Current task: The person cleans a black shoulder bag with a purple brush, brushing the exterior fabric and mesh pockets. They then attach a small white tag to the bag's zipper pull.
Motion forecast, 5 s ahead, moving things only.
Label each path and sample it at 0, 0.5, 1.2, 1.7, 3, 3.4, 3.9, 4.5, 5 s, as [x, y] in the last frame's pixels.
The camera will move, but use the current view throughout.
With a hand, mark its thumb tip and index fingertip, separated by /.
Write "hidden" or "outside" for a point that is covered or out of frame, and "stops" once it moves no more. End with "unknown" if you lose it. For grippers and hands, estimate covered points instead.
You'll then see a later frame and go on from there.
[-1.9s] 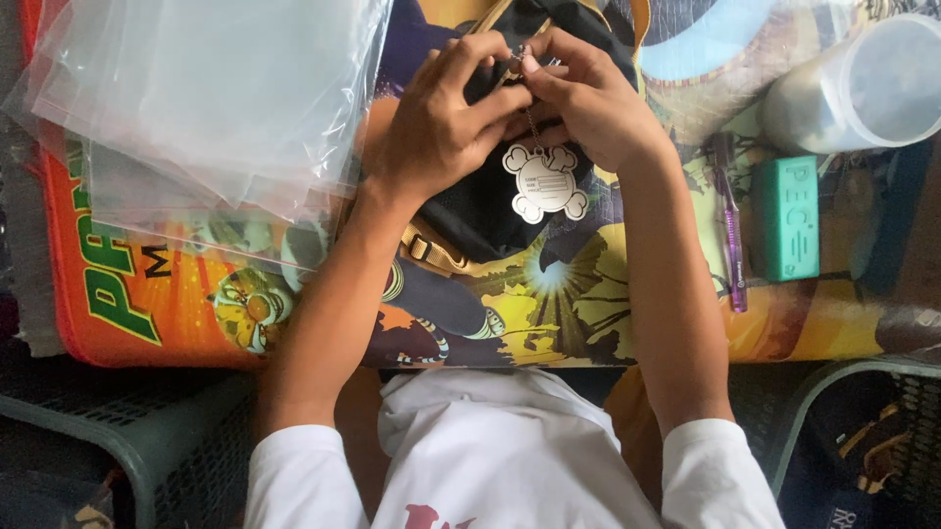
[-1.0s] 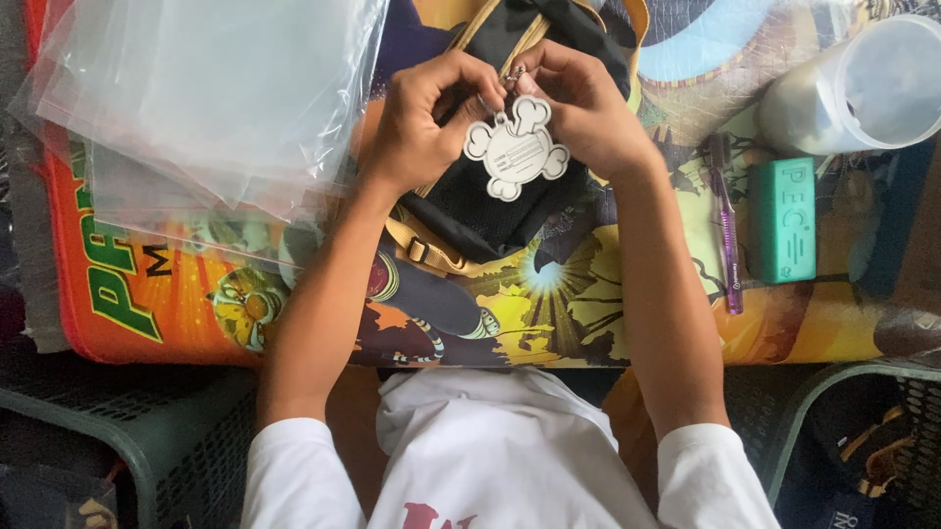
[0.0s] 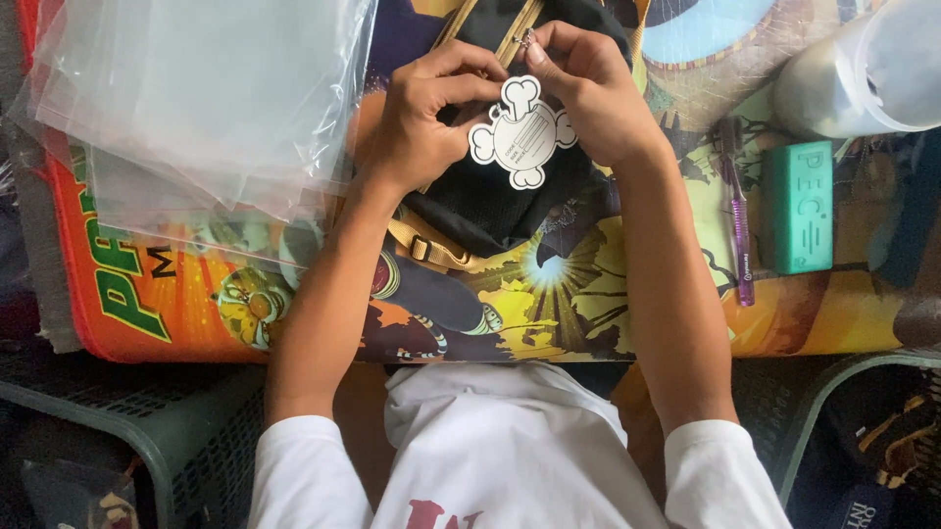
white skull-and-crossbones tag: [523, 134] [409, 31] [446, 28] [455, 16] [498, 1] [499, 4] [509, 11] [527, 32] [528, 24]
left hand: [508, 105]/[512, 93] [466, 39]/[474, 47] [470, 47]/[478, 57] [464, 38]/[470, 42] [452, 34]/[454, 6] [485, 60]/[471, 32] [483, 59]/[471, 24] [492, 66]/[468, 19] [481, 62]/[442, 69]
right hand: [525, 46]/[528, 68] [516, 55]/[520, 61] [490, 71]/[489, 76] [492, 68]/[485, 65] [494, 72]/[483, 70] [512, 53]/[508, 48] [496, 61]/[497, 64] [504, 46]/[505, 28] [511, 52]/[494, 51]

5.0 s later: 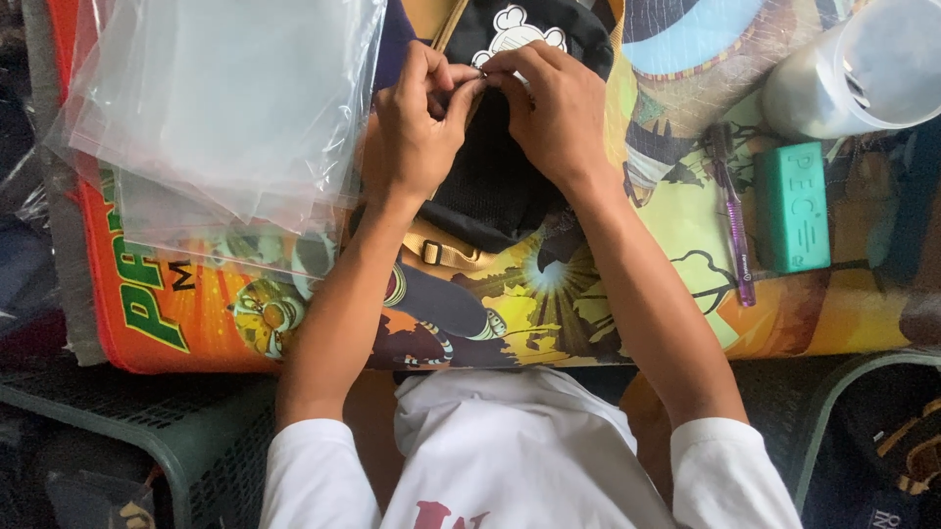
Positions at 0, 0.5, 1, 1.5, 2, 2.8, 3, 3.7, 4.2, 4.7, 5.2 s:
white skull-and-crossbones tag: [518, 44] [518, 48] [512, 47] [512, 45] [506, 48] [507, 49] [506, 48] [506, 60] stops
left hand: [475, 80]/[439, 88] [474, 77]/[430, 95] [465, 80]/[448, 94] [496, 90]/[481, 89] [474, 74]/[471, 89] [493, 87]/[492, 83] [480, 77]/[477, 84] [464, 65]/[461, 77] [450, 62]/[451, 72] [443, 63]/[446, 69] [441, 61]/[441, 69]
right hand: [503, 70]/[488, 70] [492, 76]/[486, 71] [497, 79]/[496, 72] [512, 88]/[502, 77] [503, 96]/[503, 89] [503, 82]/[505, 85] [499, 87]/[501, 82] [489, 94]/[498, 88] [492, 92]/[502, 90] [490, 98]/[501, 90] [475, 91]/[498, 89]

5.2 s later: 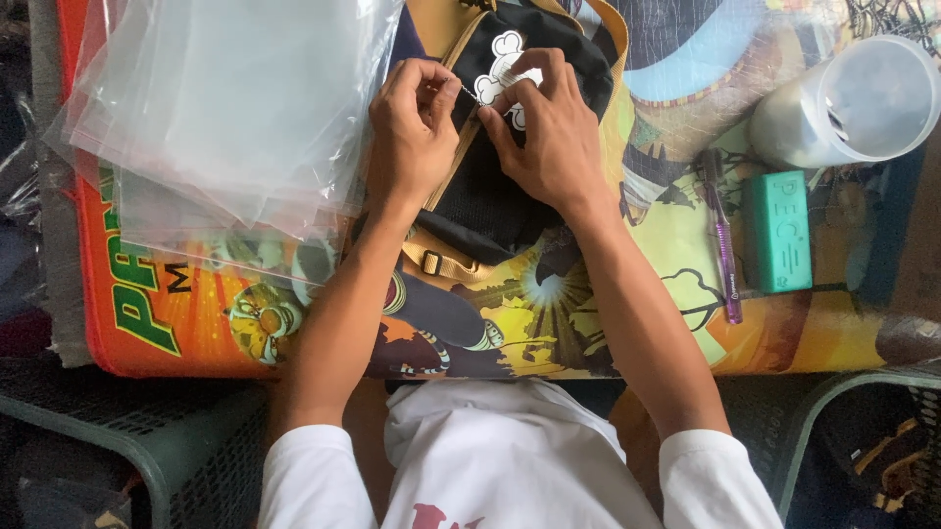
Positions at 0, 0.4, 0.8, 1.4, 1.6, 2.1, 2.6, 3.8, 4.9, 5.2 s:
white skull-and-crossbones tag: [510, 79] [514, 80] [514, 71] [528, 75] [526, 82] [530, 97] [531, 105] [526, 119] [513, 110] [512, 108]
left hand: [450, 79]/[449, 87] [449, 79]/[447, 86] [447, 74]/[445, 81] [439, 68]/[437, 87] [434, 67]/[434, 86] [426, 65]/[428, 89] [449, 72]/[448, 82] [446, 70]/[443, 85] [467, 80]/[472, 86] [477, 90]/[482, 59]
right hand: [482, 109]/[504, 108] [479, 106]/[512, 104] [519, 104]/[515, 95] [531, 68]/[528, 65] [539, 72]/[535, 50] [548, 66]/[555, 34] [554, 68]/[556, 43] [543, 75]/[543, 55] [544, 79]/[537, 53] [543, 78]/[543, 41]

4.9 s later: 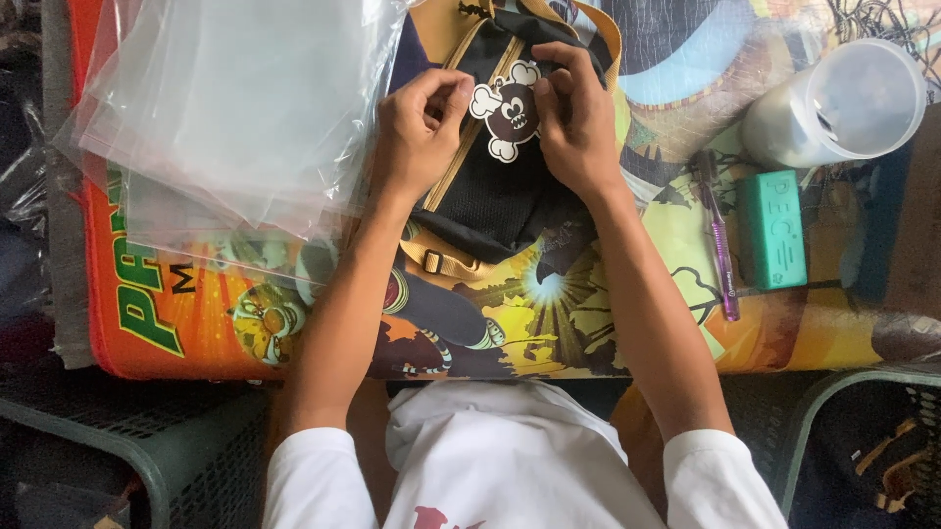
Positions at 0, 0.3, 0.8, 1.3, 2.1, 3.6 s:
white skull-and-crossbones tag: [513, 112] [513, 110] [521, 109] [527, 107] [529, 113] [511, 132]
left hand: [469, 83]/[474, 89] [478, 92]/[483, 63] [482, 98]/[478, 92] [453, 84]/[465, 89] [470, 88]/[479, 83] [481, 101]/[458, 70]
right hand: [543, 82]/[536, 57] [542, 81]/[542, 46] [552, 74]/[548, 42] [556, 74]/[551, 50] [555, 72]/[548, 54] [518, 99]/[528, 65]

